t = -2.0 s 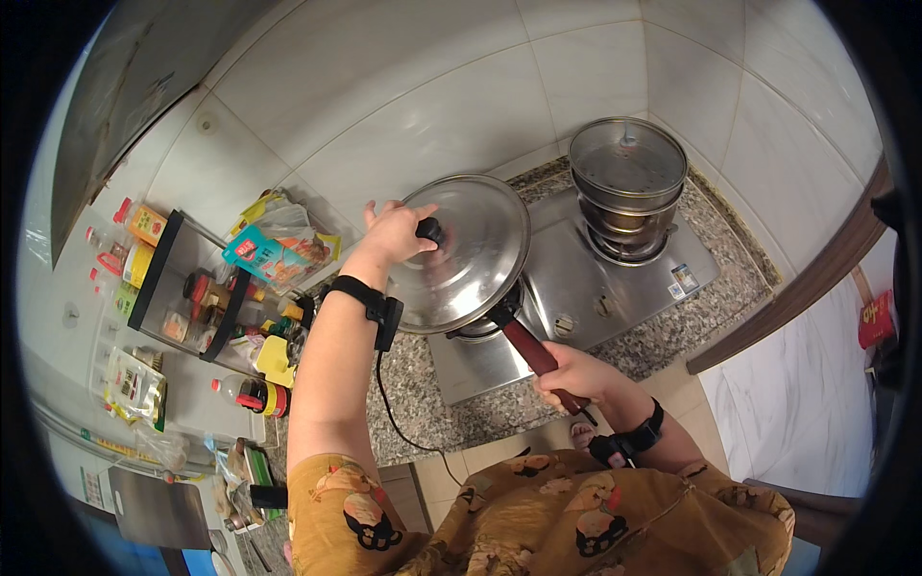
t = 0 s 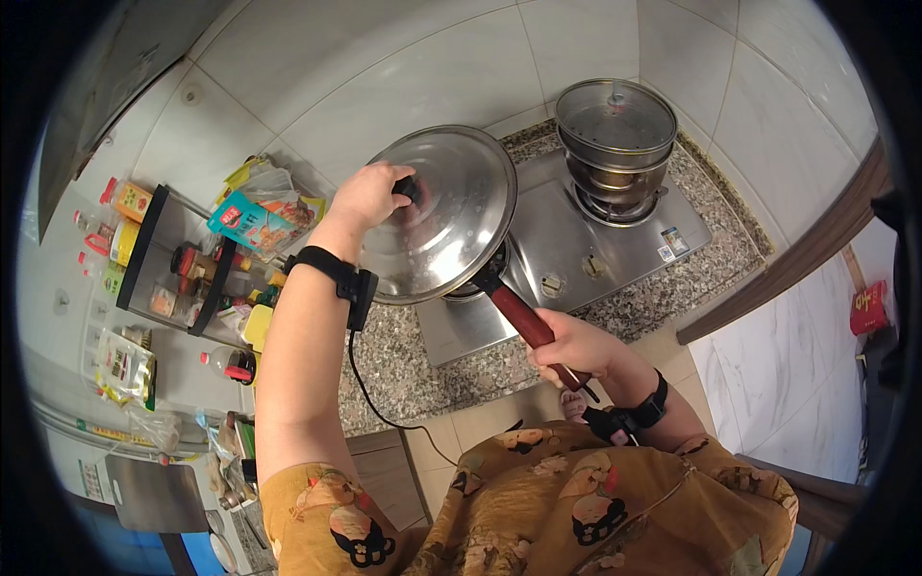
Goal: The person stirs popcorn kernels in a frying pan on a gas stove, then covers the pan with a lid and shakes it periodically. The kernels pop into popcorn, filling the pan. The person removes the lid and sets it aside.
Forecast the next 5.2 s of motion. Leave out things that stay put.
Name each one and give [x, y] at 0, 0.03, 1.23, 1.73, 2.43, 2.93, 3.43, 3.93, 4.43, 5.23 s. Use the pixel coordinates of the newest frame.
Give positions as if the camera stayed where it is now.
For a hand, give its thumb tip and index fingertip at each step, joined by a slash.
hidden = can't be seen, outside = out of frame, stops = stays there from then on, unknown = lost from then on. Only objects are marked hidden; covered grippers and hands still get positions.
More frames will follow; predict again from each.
steel lid with black knob: [431, 213] [431, 214] [408, 185] [431, 209] [424, 215] [423, 218] stops
left hand: [404, 203]/[411, 171] [403, 203]/[411, 171] [370, 179]/[377, 150] [398, 201]/[408, 173] [393, 206]/[401, 177] stops
right hand: [531, 361]/[521, 337] [530, 360]/[521, 337] [516, 339]/[511, 319] [517, 345]/[507, 320] [510, 344]/[507, 327] [508, 348]/[499, 328] [510, 351]/[504, 333] stops

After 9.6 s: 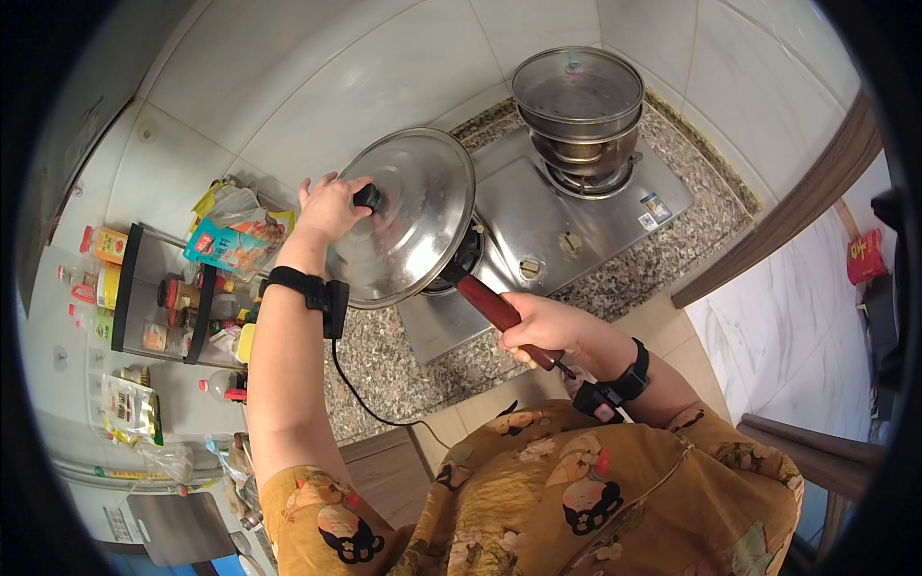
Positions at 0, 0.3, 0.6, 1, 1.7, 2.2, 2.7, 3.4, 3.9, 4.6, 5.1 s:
steel lid with black knob: [396, 217] [395, 222] [395, 222] [398, 224] [392, 214] [388, 209] [386, 209] [397, 218] [394, 218] [406, 221] [377, 203]
black frying pan with red handle: [408, 232] [406, 236] [406, 237] [407, 237] [407, 228] [409, 225] [410, 225] [407, 231] [406, 230] [411, 231] [391, 210]
left hand: [364, 215]/[368, 182] [363, 216]/[366, 185] [364, 218]/[368, 187] [364, 217]/[369, 190] [358, 208]/[363, 181] [357, 203]/[360, 177] [353, 204]/[354, 181] [365, 210]/[366, 187] [363, 210]/[365, 185] [376, 213]/[377, 190] [350, 198]/[349, 177]
right hand: [500, 345]/[490, 323] [501, 348]/[491, 326] [499, 349]/[490, 328] [500, 346]/[490, 324] [500, 341]/[493, 321] [506, 338]/[496, 317] [506, 336]/[496, 314] [500, 339]/[495, 319] [504, 343]/[490, 319] [508, 343]/[499, 327] [491, 313]/[481, 298]

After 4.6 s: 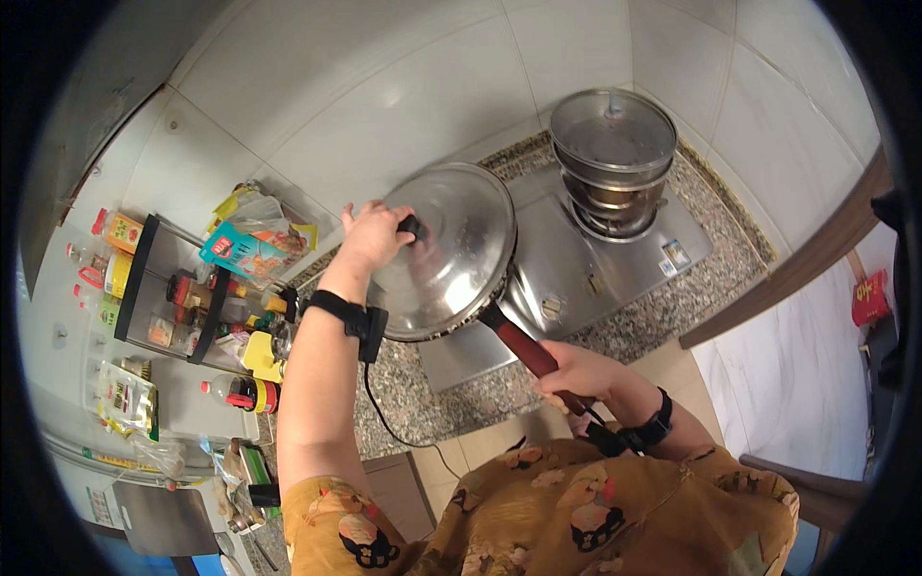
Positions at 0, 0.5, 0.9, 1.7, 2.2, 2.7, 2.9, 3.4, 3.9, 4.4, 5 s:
steel lid with black knob: [435, 251] [407, 229] [409, 230] [408, 228] [398, 233] [416, 236] [417, 235] [399, 229] [412, 236] [426, 235] [438, 232]
black frying pan with red handle: [444, 264] [424, 240] [420, 243] [422, 243] [418, 246] [426, 250] [431, 249] [430, 243] [434, 244] [441, 246] [446, 249]
left hand: [405, 239]/[408, 216] [380, 222]/[381, 200] [377, 226]/[377, 203] [380, 222]/[382, 201] [373, 229]/[373, 206] [385, 224]/[386, 201] [384, 230]/[385, 206] [373, 228]/[374, 204] [382, 225]/[383, 200] [398, 224]/[400, 200] [408, 220]/[414, 194]
right hand: [531, 382]/[522, 365] [516, 351]/[507, 335] [513, 354]/[507, 338] [509, 354]/[496, 337] [511, 358]/[505, 345] [512, 356]/[499, 340] [515, 364]/[505, 347] [515, 347]/[501, 330] [523, 350]/[520, 335] [534, 367]/[529, 349] [529, 365]/[527, 348]

